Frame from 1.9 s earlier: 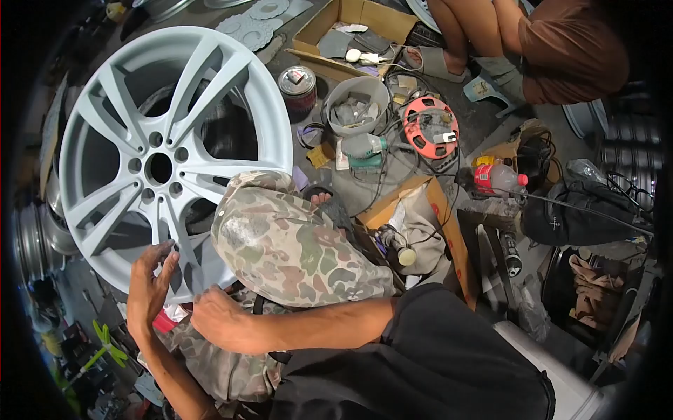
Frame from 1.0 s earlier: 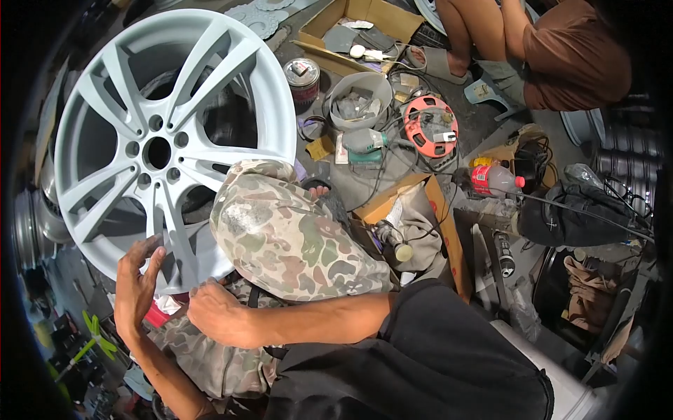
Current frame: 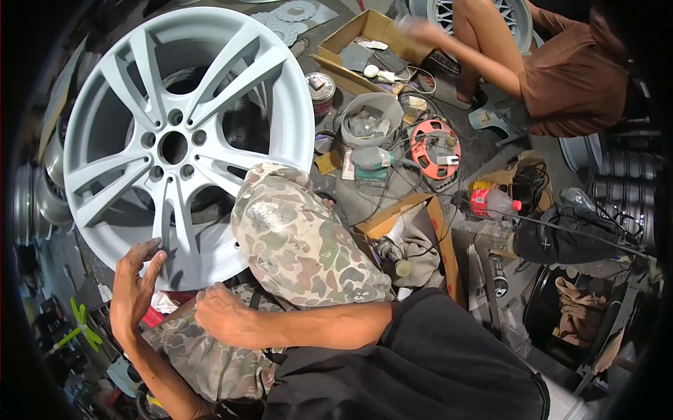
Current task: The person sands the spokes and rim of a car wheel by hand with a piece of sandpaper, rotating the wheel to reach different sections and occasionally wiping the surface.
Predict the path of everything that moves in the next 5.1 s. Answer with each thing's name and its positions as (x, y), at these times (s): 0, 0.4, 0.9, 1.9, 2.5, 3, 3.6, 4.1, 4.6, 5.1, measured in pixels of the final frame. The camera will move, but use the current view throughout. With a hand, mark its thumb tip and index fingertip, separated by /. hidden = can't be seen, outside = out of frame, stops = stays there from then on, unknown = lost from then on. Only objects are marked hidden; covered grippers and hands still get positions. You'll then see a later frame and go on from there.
small folded piece of tan sandpaper: hidden hidden hidden (220, 251) (245, 234) (269, 226) (235, 199) (273, 223) (265, 199) (236, 198)
left hand: (162, 254)/(156, 246) (159, 256)/(154, 248) (157, 256)/(152, 245) (124, 228)/(117, 217) (154, 253)/(145, 237) (147, 261)/(140, 248) (151, 262)/(145, 247) (149, 261)/(142, 246) (149, 257)/(143, 246) (151, 254)/(145, 246)
right hand: (217, 325)/(213, 316) (216, 325)/(214, 318) (219, 320)/(219, 317) (224, 255)/(225, 249) (249, 240)/(253, 236) (271, 219)/(279, 216) (244, 203)/(253, 196) (286, 209)/(262, 223) (284, 198)/(260, 197) (227, 201)/(232, 197)

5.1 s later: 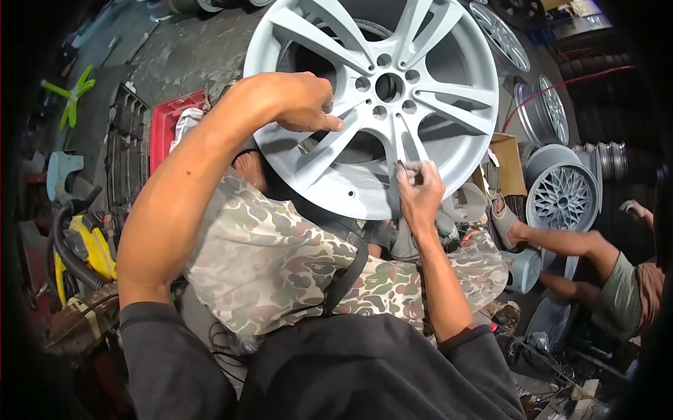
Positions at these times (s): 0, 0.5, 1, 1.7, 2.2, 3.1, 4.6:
small folded piece of tan sandpaper: (411, 173) (402, 157) (380, 125) (374, 133) (368, 130) (367, 121) (447, 146)
left hand: (335, 129)/(311, 112) (327, 122)/(308, 108) (327, 135)/(309, 112) (317, 135)/(300, 118) (327, 130)/(309, 112) (320, 115)/(301, 98) (362, 129)/(356, 108)
right hand: (403, 167)/(408, 169) (391, 152)/(403, 158) (378, 130)/(398, 128) (376, 138)/(386, 136) (366, 136)/(372, 131) (366, 130)/(369, 127) (445, 153)/(448, 145)

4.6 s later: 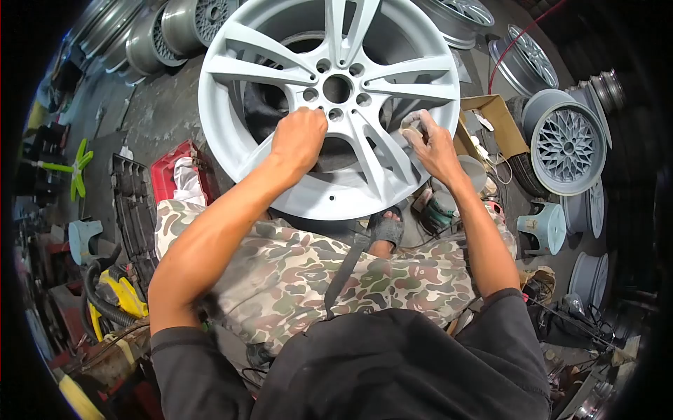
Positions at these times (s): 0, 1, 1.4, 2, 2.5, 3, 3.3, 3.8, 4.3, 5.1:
small folded piece of tan sandpaper: (408, 125) (410, 123) (399, 136) (382, 149) (364, 161) (345, 205) (342, 203) (343, 200) (345, 198) (344, 204)
left hand: (321, 136)/(308, 120) (210, 119)/(198, 133) (225, 133)/(230, 153) (219, 79)/(207, 101) (227, 41)/(217, 41) (286, 121)/(278, 82) (280, 120)/(275, 83) (270, 123)/(268, 77) (267, 115)/(266, 73) (267, 122)/(266, 78)
right hand: (408, 133)/(410, 124) (407, 131)/(412, 122) (400, 135)/(400, 133) (380, 144)/(375, 151) (370, 173)/(366, 166) (352, 223)/(348, 212) (348, 216)/(350, 214) (351, 214)/(351, 206) (346, 214)/(349, 208) (342, 217)/(344, 212)

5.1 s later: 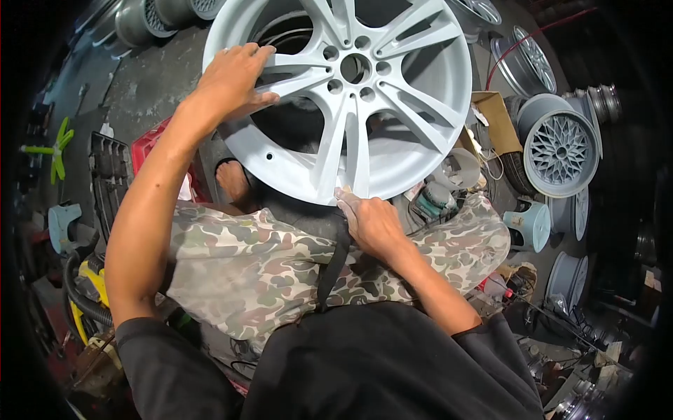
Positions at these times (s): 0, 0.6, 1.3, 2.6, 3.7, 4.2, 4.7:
small folded piece of tan sandpaper: (344, 192) (346, 192) (356, 196) (361, 202) (373, 196) stops
left hand: (266, 98)/(270, 50) (272, 92)/(273, 45) (274, 92)/(275, 46) (285, 107)/(299, 57) (339, 198)/(367, 136) (320, 196)/(345, 132) (344, 195)/(367, 137)
right hand: (341, 206)/(342, 200) (346, 206)/(345, 201) (363, 219)/(354, 197) (380, 224)/(359, 204) (375, 199)/(381, 190) (376, 200)/(381, 194) (373, 207)/(378, 195)

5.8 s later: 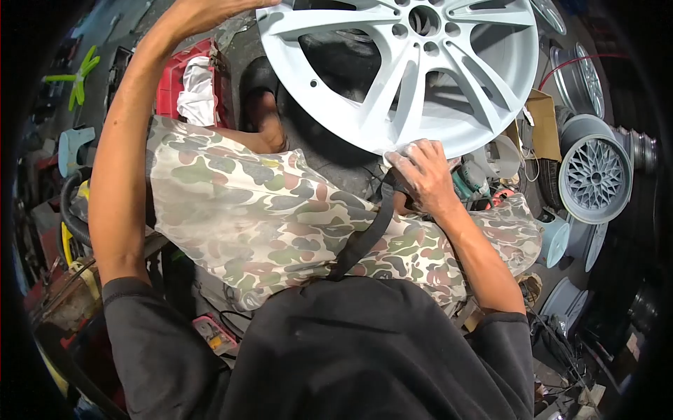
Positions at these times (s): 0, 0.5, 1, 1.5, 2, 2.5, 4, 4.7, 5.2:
small folded piece of tan sandpaper: (387, 162) (380, 162) (376, 162) (387, 161) (370, 138) (350, 131) outside (396, 99) (426, 136)
left hand: (280, 1)/outside outside outside (278, 2)/outside (282, 5)/outside (281, 16)/outside outside/(241, 18) outside (339, 40)/outside
right hand: (400, 175)/(394, 155) (393, 184)/(386, 159) (391, 177)/(381, 158) (398, 170)/(393, 157) (367, 146)/(377, 139) (343, 138)/(361, 141) outside (404, 99)/(405, 95) (425, 144)/(433, 139)

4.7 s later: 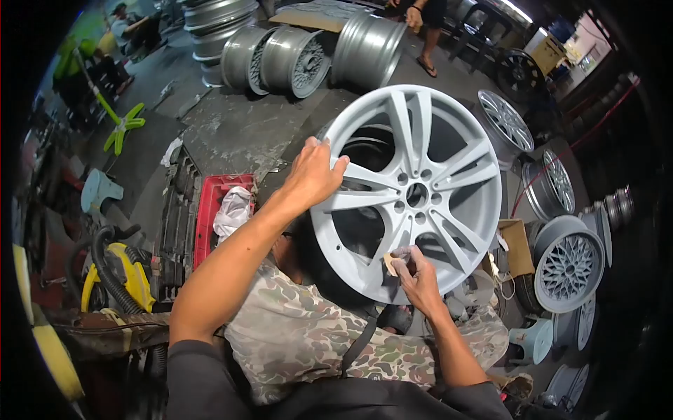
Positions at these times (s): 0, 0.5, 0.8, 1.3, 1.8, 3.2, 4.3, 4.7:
small folded piece of tan sandpaper: (390, 262) (410, 285) (386, 291) (387, 284) (398, 260) (398, 277) (392, 275) (422, 217)
left hand: (344, 161)/(325, 145) (355, 215)/(369, 174) (370, 201)/(375, 181) (367, 202)/(359, 176) (359, 199)/(347, 171) (359, 200)/(353, 167) stops
right hand: (396, 263)/(396, 259) (409, 291)/(415, 287) (387, 306)/(388, 296) (390, 298)/(391, 298) (402, 267)/(401, 262) (407, 280)/(398, 273) (396, 274)/(393, 267) (426, 224)/(427, 222)

